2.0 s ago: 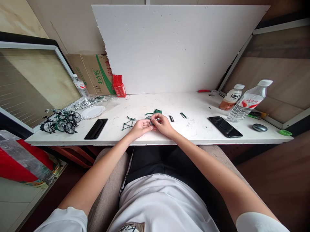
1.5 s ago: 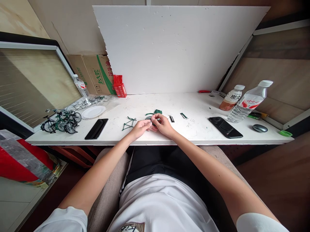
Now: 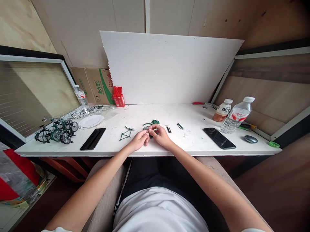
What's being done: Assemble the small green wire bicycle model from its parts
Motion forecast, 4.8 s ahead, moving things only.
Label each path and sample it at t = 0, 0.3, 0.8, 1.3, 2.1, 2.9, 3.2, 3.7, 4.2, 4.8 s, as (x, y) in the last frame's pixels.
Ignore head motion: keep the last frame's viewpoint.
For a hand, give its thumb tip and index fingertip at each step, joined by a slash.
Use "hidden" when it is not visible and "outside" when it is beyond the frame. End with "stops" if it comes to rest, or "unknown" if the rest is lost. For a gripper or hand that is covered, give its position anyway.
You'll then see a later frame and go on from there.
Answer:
small silver metal bicycle part: (148, 131) (147, 131) (147, 132) (147, 132) (147, 131) (143, 131) stops
small black model wheel: hidden hidden hidden hidden hidden hidden (156, 134) (158, 133) (162, 128) (160, 126)
left hand: (151, 133)/(148, 138) (150, 134)/(148, 138) (150, 136)/(149, 138) (149, 137)/(151, 136) (147, 133)/(149, 133) (141, 129)/(144, 129) stops
right hand: (149, 129)/(149, 130) (148, 129)/(148, 130) (148, 129)/(149, 131) (149, 129)/(149, 131) (151, 126)/(151, 129) (152, 125)/(151, 128) (155, 123)/(154, 126) (154, 139)/(153, 131) (158, 128)/(156, 127) (159, 132)/(158, 133)

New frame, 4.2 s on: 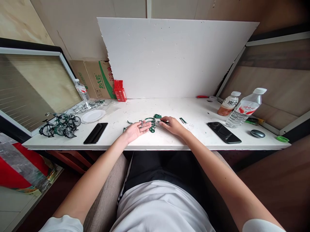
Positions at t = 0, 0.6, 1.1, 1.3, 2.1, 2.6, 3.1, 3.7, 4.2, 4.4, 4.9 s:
small silver metal bicycle part: (143, 125) (143, 125) (144, 125) (144, 125) (145, 125) (150, 127) (152, 127) stops
tiny silver pin: hidden (159, 127) (159, 127) (159, 127) (155, 121) (154, 122) (153, 124) (153, 125) stops
left hand: (142, 122)/(145, 122) (142, 122)/(145, 122) (142, 122)/(146, 122) (142, 122)/(146, 122) (146, 121)/(148, 121) (150, 124)/(151, 124) (152, 124)/(153, 126) (153, 127)/(152, 128) stops
right hand: (160, 123)/(159, 121) (162, 126)/(161, 128) (160, 129)/(160, 130) (159, 129)/(160, 131) (154, 121)/(155, 124) (154, 122)/(154, 124) (154, 123)/(153, 125) (153, 124)/(153, 126) stops

